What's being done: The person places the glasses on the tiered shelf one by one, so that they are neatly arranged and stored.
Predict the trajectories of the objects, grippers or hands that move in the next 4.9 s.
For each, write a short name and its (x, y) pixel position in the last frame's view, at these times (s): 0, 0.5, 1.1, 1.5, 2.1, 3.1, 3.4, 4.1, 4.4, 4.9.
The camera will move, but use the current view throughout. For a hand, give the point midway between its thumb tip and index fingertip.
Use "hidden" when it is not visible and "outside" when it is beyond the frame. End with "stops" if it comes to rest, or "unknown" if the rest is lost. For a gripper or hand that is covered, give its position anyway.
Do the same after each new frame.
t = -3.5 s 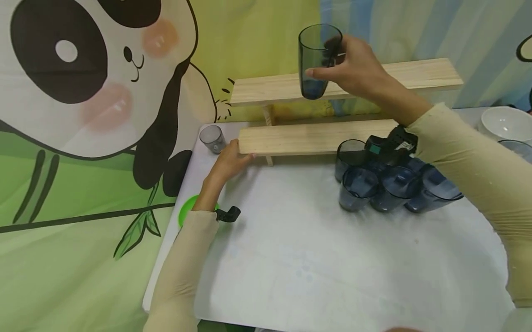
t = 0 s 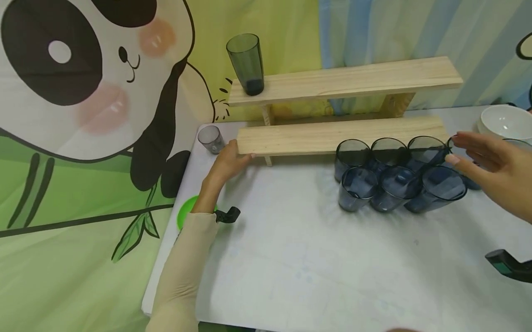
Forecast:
tall blue translucent glass: (436, 189) (436, 189) (436, 189) (437, 189) (437, 191) (486, 152) (467, 120) (391, 64) (354, 55) hidden
right hand: (454, 142) (452, 181) (431, 194) (431, 194) (431, 195) (485, 152) (462, 121) (386, 72) (349, 57) unknown

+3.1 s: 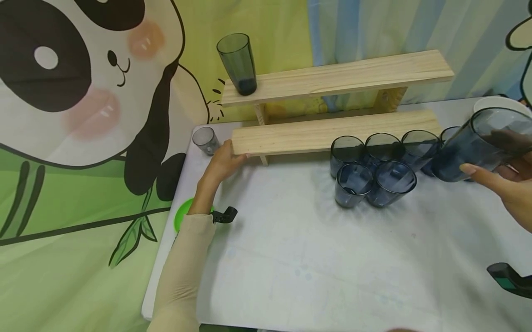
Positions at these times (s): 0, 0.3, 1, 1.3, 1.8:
tall blue translucent glass: (478, 145) (458, 113) (381, 60) (344, 51) hidden
right hand: (477, 145) (453, 115) (377, 68) (340, 54) unknown

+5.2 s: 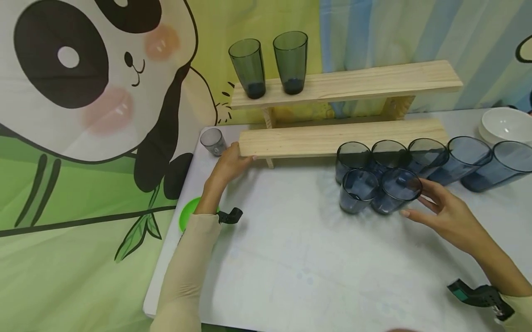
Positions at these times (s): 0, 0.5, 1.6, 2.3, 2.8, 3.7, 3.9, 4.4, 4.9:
tall blue translucent glass: (396, 191) (397, 191) (401, 193) (431, 162) (418, 112) (351, 58) (345, 58) (335, 58) (335, 58)
right hand: (407, 195) (394, 196) (397, 199) (428, 168) (414, 114) (349, 57) (342, 56) (334, 52) (335, 52)

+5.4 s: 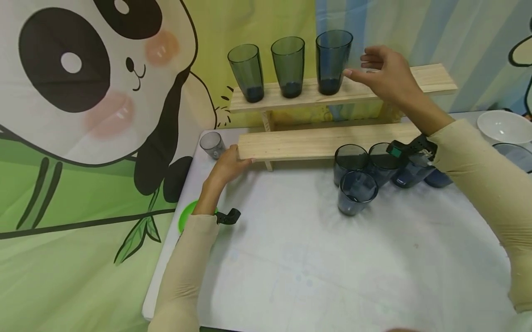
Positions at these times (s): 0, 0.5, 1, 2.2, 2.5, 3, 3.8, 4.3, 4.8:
tall blue translucent glass: (356, 193) (356, 193) (356, 193) (356, 193) (352, 201) (354, 197) (391, 85) (391, 59) (383, 57)
right hand: (357, 58) (367, 131) (372, 192) (353, 200) (351, 207) (351, 203) (388, 93) (387, 59) (382, 56)

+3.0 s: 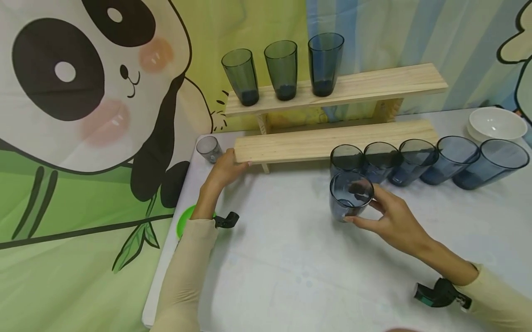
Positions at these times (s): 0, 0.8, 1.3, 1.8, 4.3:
tall blue translucent glass: (350, 196) (382, 86) (381, 60) (374, 58) (373, 60)
right hand: (347, 203) (379, 93) (378, 60) (373, 57) (520, 158)

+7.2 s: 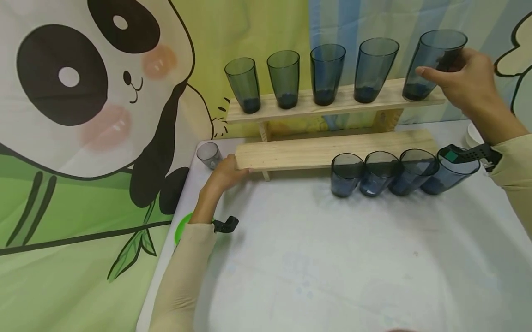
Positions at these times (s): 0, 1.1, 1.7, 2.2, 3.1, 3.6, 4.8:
tall blue translucent glass: (450, 172) (450, 172) (450, 172) (450, 170) (419, 139) (397, 117) (254, 136)
right hand: (429, 68) (449, 77) (471, 149) (445, 169) unknown

